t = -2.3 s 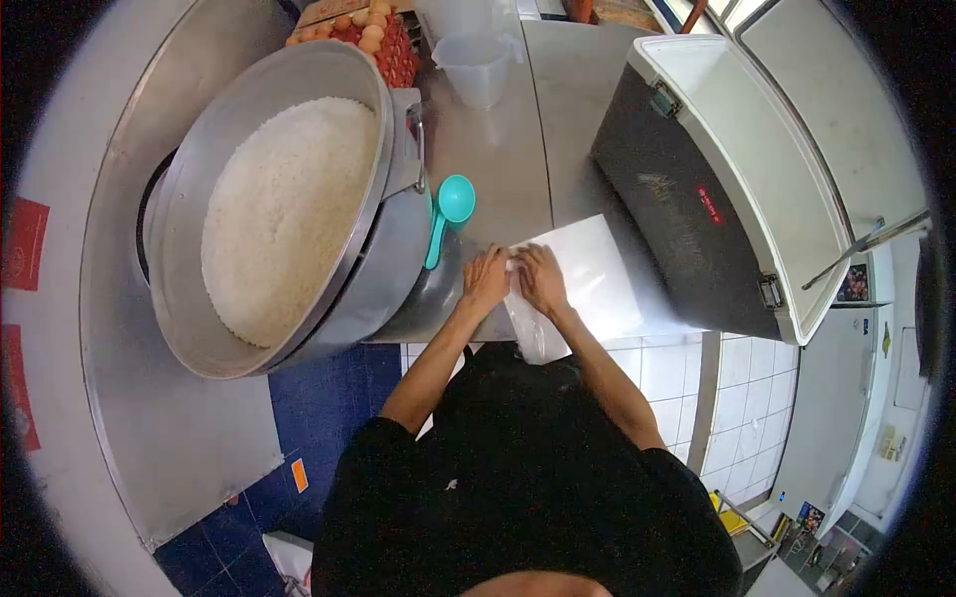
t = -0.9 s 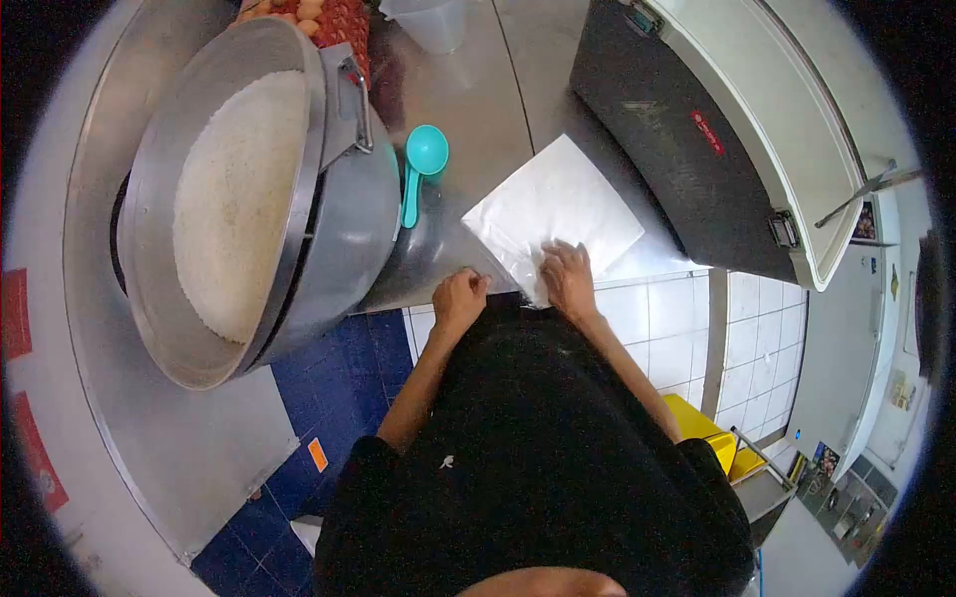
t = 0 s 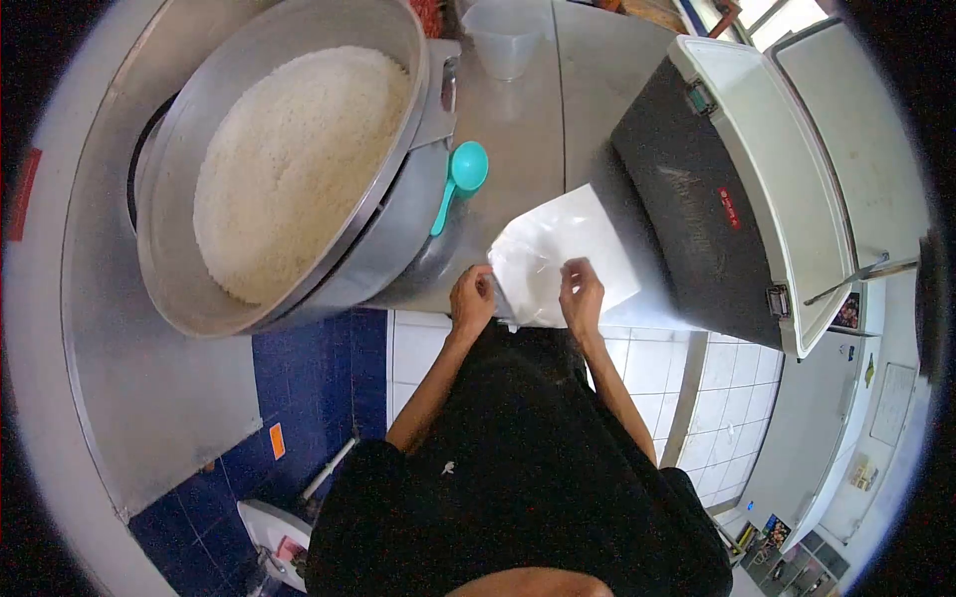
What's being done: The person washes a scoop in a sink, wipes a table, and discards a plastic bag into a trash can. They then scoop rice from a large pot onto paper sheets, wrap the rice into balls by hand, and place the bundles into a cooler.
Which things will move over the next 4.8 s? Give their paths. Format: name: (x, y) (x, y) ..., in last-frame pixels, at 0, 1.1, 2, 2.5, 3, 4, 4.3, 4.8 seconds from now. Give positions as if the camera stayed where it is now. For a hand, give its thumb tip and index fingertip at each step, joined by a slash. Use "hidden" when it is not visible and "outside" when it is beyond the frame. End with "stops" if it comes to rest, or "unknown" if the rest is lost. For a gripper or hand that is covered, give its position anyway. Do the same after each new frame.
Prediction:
stack of white paper sheets: (562, 254) (570, 288) (542, 285) (552, 302) (557, 306) (563, 303) stops
clear plastic bag: (556, 260) (567, 290) (542, 285) (550, 303) (555, 306) (562, 306) stops
left hand: (491, 283)/(488, 269) (493, 317)/(477, 315) (486, 287)/(462, 279) (505, 306)/(490, 298) (503, 301)/(495, 295) (520, 288)/(503, 274) (523, 276)/(501, 265) (526, 278)/(505, 267)
right hand: (566, 270)/(568, 267) (545, 329)/(545, 326) (604, 308)/(609, 302) (608, 334)/(603, 330) (611, 333)/(604, 324) (612, 335)/(607, 331) (618, 337)/(613, 332) (622, 323)/(616, 323)

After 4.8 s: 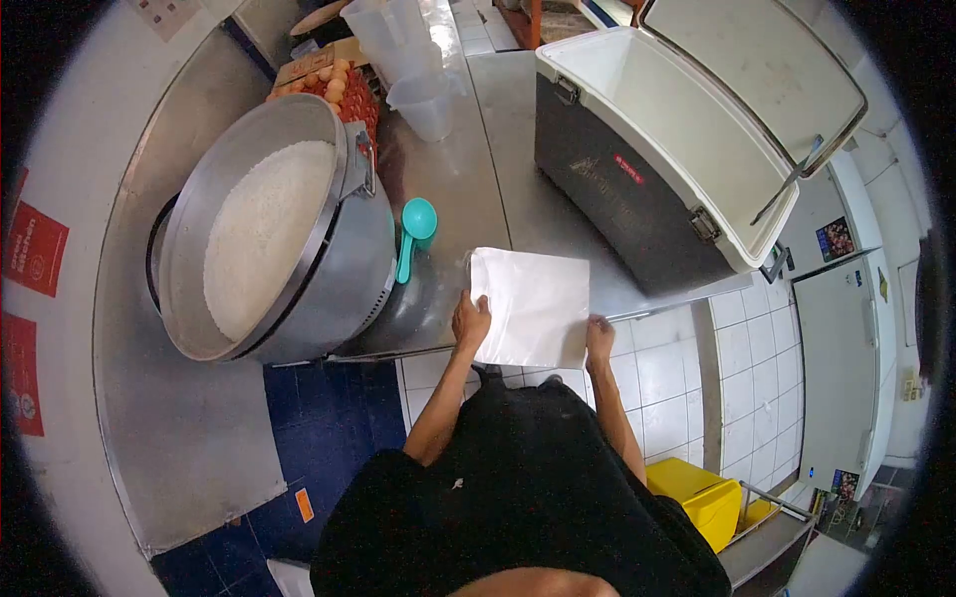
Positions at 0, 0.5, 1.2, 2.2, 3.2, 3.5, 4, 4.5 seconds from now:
stack of white paper sheets: (529, 307) (513, 274) (529, 283) (477, 268) (472, 273) (476, 270) (487, 276) (489, 280)
clear plastic bag: (529, 309) (518, 276) (576, 297) (592, 329) (560, 314) (562, 307) (567, 325) (707, 459)
teal plastic scoop: (417, 227) (417, 227) (417, 227) (417, 227) (412, 216) (431, 206) (458, 275) (460, 279)
left hand: (485, 297)/(466, 293) (462, 272)/(458, 270) (488, 263)/(488, 259) (474, 316)/(487, 300) (420, 209)/(395, 194) (426, 208)/(429, 189) (465, 291)/(470, 266) (485, 284)/(478, 258)
right hand: (589, 317)/(584, 318) (583, 284)/(578, 282) (625, 310)/(617, 313) (659, 329)/(647, 335) (512, 323)/(512, 293) (511, 321)/(515, 292) (516, 326)/(523, 297) (704, 483)/(703, 480)

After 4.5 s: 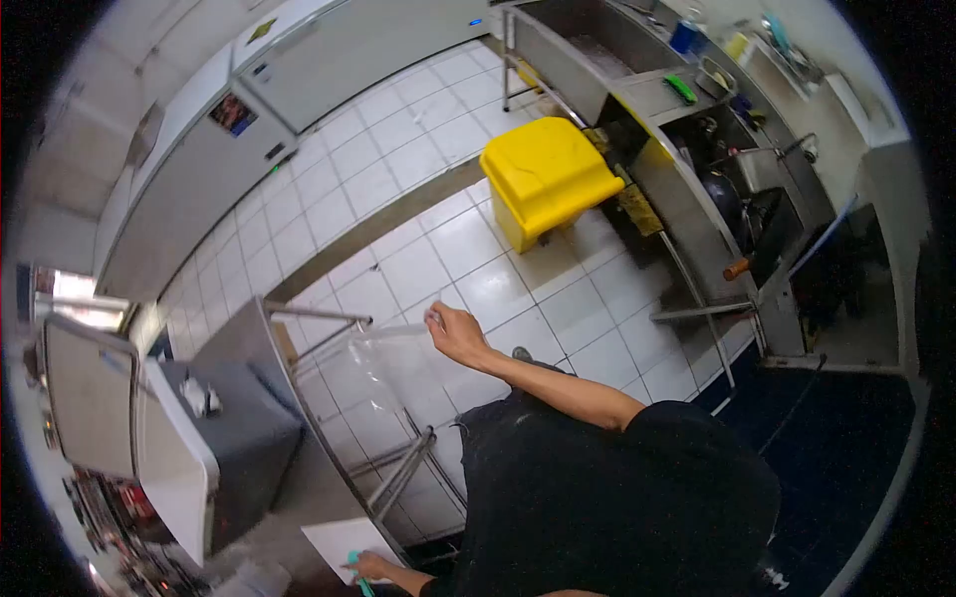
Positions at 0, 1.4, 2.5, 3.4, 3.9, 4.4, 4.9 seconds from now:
clear plastic bag: (388, 363) (562, 145) (517, 99) (561, 131) hidden hidden hidden
yellow and grey cloth: (639, 209) (639, 209) (630, 202) (661, 156) (573, 23) outside (244, 57)
left hand: (352, 550)/(337, 558) (543, 150)/(541, 153) (507, 97)/(504, 96) (535, 105)/(537, 108) (563, 24)/(573, 23) outside (241, 52)/(247, 57)
right hand: (429, 327)/(430, 323) (585, 158)/(582, 157) (633, 198)/(633, 211) (678, 164)/(676, 167) outside outside/(429, 1) (245, 40)/(239, 60)

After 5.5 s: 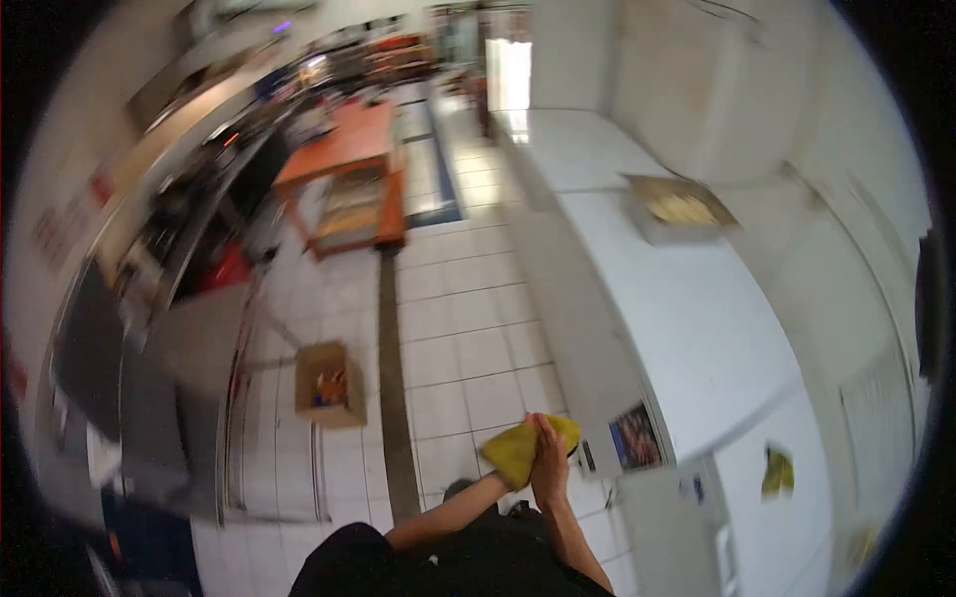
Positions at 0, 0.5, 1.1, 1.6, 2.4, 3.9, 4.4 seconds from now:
yellow and grey cloth: (526, 449) (470, 262) (491, 186) (448, 207) (500, 101) hidden (537, 71)
left hand: (515, 413)/(536, 422) (479, 261)/(486, 267) (483, 189)/(481, 202) (442, 203)/(446, 215) (492, 108)/(497, 115) unknown
right hand: (567, 440)/(541, 421) (507, 251)/(507, 257) (498, 198)/(498, 205) (553, 250)/(550, 257) (573, 199)/(572, 205) unknown

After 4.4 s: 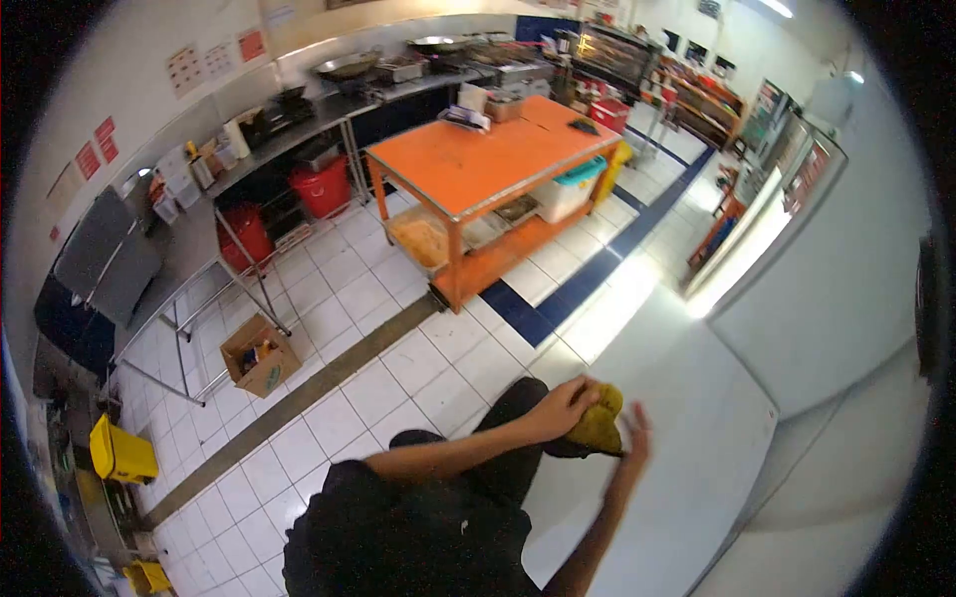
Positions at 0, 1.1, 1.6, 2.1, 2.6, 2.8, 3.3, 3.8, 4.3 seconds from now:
teal plastic scoop: hidden hidden hidden hidden (133, 259) (133, 259) (133, 259) (133, 260) (86, 243)
yellow and grey cloth: (595, 425) (196, 367) (118, 418) (115, 356) (112, 313) hidden hidden hidden hidden
left hand: (593, 387)/(594, 389) (233, 366)/(235, 363) (126, 423)/(123, 420) (106, 377)/(108, 377) unknown
right hand: (644, 441)/(642, 419) (202, 366)/(207, 368) (124, 402)/(134, 416) (124, 351)/(129, 357) unknown

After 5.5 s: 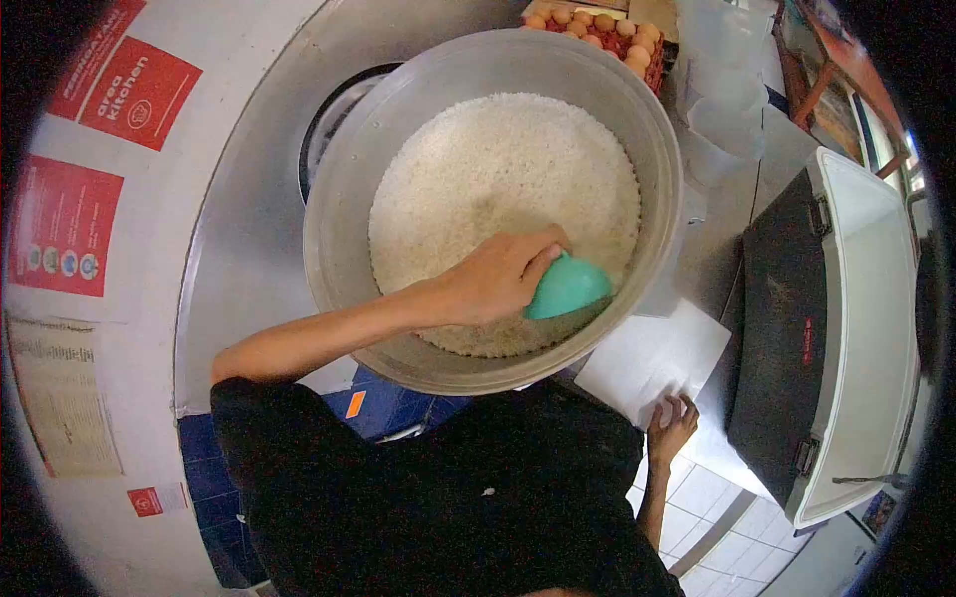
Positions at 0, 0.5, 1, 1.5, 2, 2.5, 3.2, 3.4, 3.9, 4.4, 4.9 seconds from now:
teal plastic scoop: (563, 287) (429, 213) (635, 368) (645, 355) (642, 363) (639, 368) (497, 322) (520, 237) stops
single white paper sheet: (657, 357) (657, 355) (649, 355) (649, 355) (649, 355) (649, 355) (649, 354) (652, 357) (646, 368) (651, 369) (649, 382)
ball of white rice: hidden (470, 189) hidden hidden hidden hidden (651, 368) (651, 368) (651, 368) (648, 377) (646, 387)
left hand: (558, 255)/(561, 258) (409, 220)/(462, 226) (654, 381)/(647, 364) (660, 383)/(659, 351) (656, 390)/(660, 368) (652, 391)/(653, 372) (618, 445)/(581, 402) (603, 399)/(592, 364) (623, 373)/(619, 368) (635, 352)/(634, 346) (636, 361)/(645, 350)
right hand: (661, 407)/(670, 399) (655, 409)/(660, 406) (635, 433)/(642, 415) (639, 431)/(645, 414) (638, 432)/(639, 419) (640, 436)/(645, 417) (647, 433)/(651, 417) (652, 433)/(655, 419) (671, 413)/(669, 407) (690, 360)/(698, 348) (679, 403)/(686, 384)

